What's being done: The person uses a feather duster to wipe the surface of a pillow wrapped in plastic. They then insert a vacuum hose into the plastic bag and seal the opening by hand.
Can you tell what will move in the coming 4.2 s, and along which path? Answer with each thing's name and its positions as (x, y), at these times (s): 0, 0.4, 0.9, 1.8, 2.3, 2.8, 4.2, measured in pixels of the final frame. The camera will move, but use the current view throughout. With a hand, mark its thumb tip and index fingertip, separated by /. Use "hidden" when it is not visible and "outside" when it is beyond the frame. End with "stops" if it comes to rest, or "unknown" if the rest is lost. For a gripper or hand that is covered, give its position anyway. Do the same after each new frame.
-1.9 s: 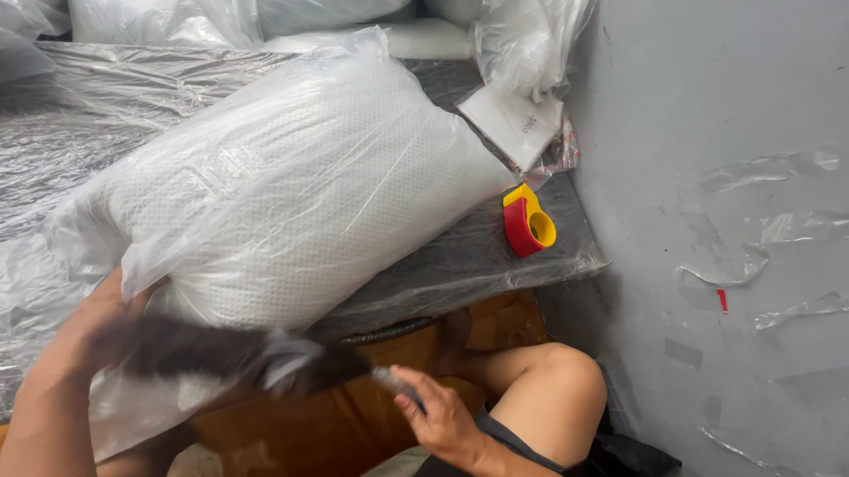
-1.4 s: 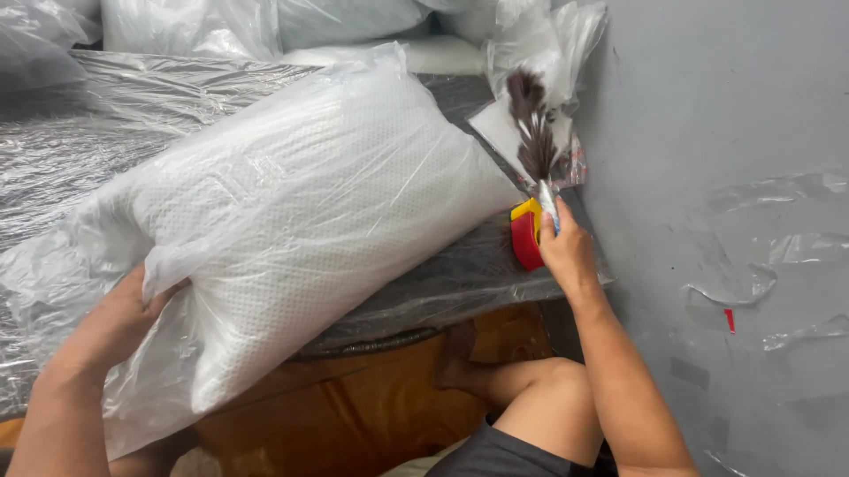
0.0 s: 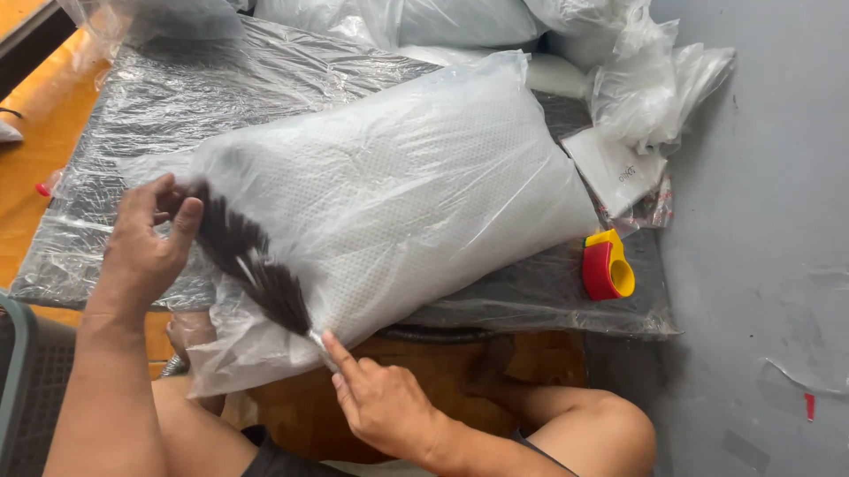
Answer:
dark feather duster: (272, 289) (334, 382) (511, 262) (333, 238) (318, 236) (395, 198) (611, 134)
left hand: (195, 206)/(176, 180) (269, 235)/(268, 229) (278, 241)/(262, 221) (292, 284)/(285, 261) (255, 275)/(255, 265) (263, 245)/(256, 267) (290, 271)/(266, 294)
right hand: (337, 385)/(326, 337) (442, 434)/(431, 388) (502, 368)/(497, 374) (410, 306)/(392, 268) (364, 329)/(349, 288) (474, 283)/(459, 255) (626, 196)/(636, 186)

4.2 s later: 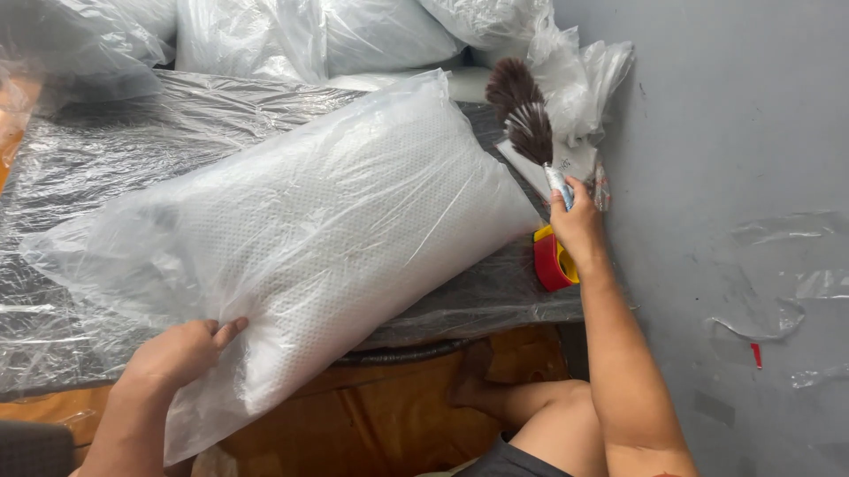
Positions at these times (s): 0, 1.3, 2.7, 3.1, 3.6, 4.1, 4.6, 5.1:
dark feather duster: (532, 135) (384, 276) (536, 247) (533, 223) (584, 170) (655, 102) (421, 187) (391, 222)
white pillow in plastic bag: (329, 232) (325, 230) (325, 230) (316, 232) (331, 201) (334, 222) (329, 223) (289, 196)
left hand: (238, 319)/(218, 348) (194, 314)/(186, 303) (315, 347)/(252, 291) (258, 383)/(248, 323) (226, 328)/(224, 299) (137, 209)/(96, 213) (197, 293)/(92, 232) (171, 234)/(79, 203)
right hand: (555, 190)/(564, 179) (413, 405)/(411, 375) (538, 330)/(535, 327) (510, 284)/(512, 292) (511, 203)/(525, 209) (599, 207)/(573, 225) (473, 289)/(475, 254) (446, 306)/(442, 288)

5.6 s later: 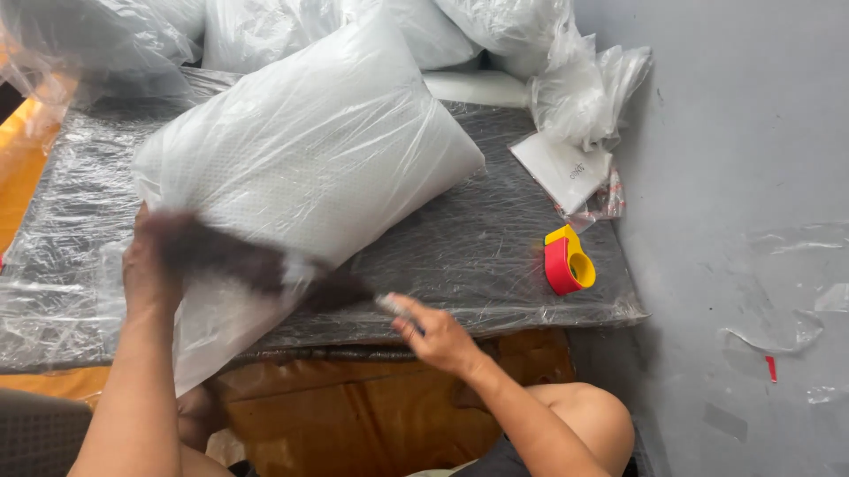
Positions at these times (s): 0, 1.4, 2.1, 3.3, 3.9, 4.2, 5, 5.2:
dark feather duster: (299, 278) (516, 182) (364, 220) (364, 326) (481, 283) (515, 224) (506, 235) (316, 303)
white pillow in plastic bag: (302, 166) (338, 233) (334, 241) (323, 238) (332, 222) (328, 211) (307, 213) (303, 215)
left hand: (187, 213)/(147, 204) (215, 218)/(178, 203) (198, 224)/(179, 218) (164, 256)/(172, 248) (303, 353)/(249, 261) (280, 298)/(232, 235) (262, 290)/(215, 230) (185, 250)/(165, 220)
right hand: (401, 320)/(395, 296) (514, 253)/(524, 241) (424, 282)/(417, 246) (403, 425)/(407, 377) (472, 375)/(466, 377) (520, 309)/(532, 279) (498, 302)/(492, 311) (373, 377)/(354, 378)

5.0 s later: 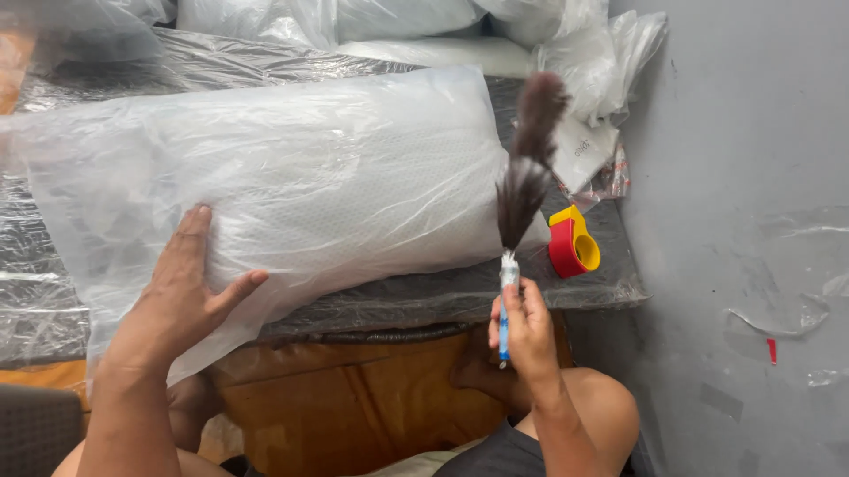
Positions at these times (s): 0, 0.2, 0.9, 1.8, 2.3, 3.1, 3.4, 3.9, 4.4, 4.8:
dark feather duster: (517, 215) (317, 288) (258, 224) (363, 251) (532, 207) (565, 196) (569, 202) (436, 226) (583, 125) (545, 128)
white pillow in plastic bag: (308, 192) (303, 194) (303, 194) (333, 193) (329, 197) (330, 194) (343, 188) (351, 145) (354, 161) (365, 166)
left hand: (260, 275)/(205, 209) (173, 234)/(148, 198) (68, 220)/(82, 209) (178, 228)/(178, 238) (218, 255)/(165, 235) (272, 347)/(201, 260) (233, 314)/(191, 253) (208, 170)/(168, 155) (224, 220)/(196, 194) (271, 224)/(241, 206)
right hand: (508, 286)/(500, 294) (380, 365)/(359, 365) (321, 265)/(289, 287) (436, 330)/(430, 324) (526, 277)/(528, 262) (558, 259)/(557, 266) (555, 264)/(553, 267) (470, 320)/(476, 285) (592, 208)/(594, 200) (556, 205)/(560, 199)

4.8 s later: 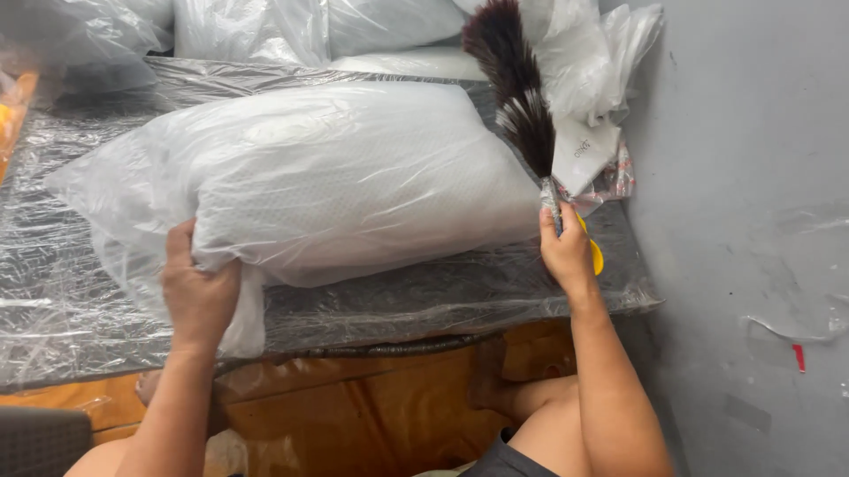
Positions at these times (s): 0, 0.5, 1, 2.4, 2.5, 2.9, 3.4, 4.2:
dark feather duster: (531, 133) (422, 224) (221, 269) (433, 199) (483, 188) (395, 217) (397, 250) (324, 274)
white pillow in plastic bag: (338, 183) (340, 203) (320, 205) (315, 209) (315, 209) (337, 207) (328, 215) (364, 179)
left hand: (245, 246)/(216, 229) (221, 304)/(196, 270) (164, 258)/(144, 269) (136, 245)/(34, 207) (144, 233)/(58, 184) (214, 264)/(196, 237) (196, 263)/(155, 216) (231, 292)/(224, 261)
right hand: (546, 211)/(552, 204) (423, 309)/(413, 294) (301, 331)/(278, 324) (465, 282)/(465, 245) (480, 256)/(483, 227) (404, 329)/(405, 283) (422, 339)/(421, 298) (396, 374)/(397, 343)

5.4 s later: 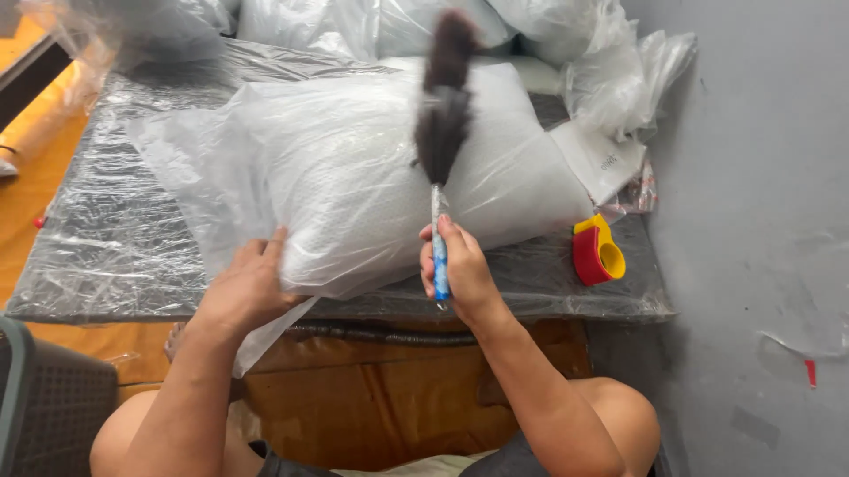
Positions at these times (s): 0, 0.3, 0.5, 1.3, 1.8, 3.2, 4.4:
dark feather duster: (439, 155) (337, 147) (295, 205) (617, 168) (573, 167) (550, 184) (550, 184)
left hand: (312, 297)/(280, 231) (312, 295)/(280, 231) (312, 294)/(279, 235) (320, 293)/(285, 231) (318, 294)/(297, 234) (321, 235)/(275, 205) (389, 325)/(379, 238)
right hand: (437, 227)/(416, 244) (346, 223)/(331, 246) (374, 243)/(359, 268) (639, 217)/(647, 214) (604, 218)/(610, 211) (463, 255)/(482, 244) (544, 322)/(549, 337)

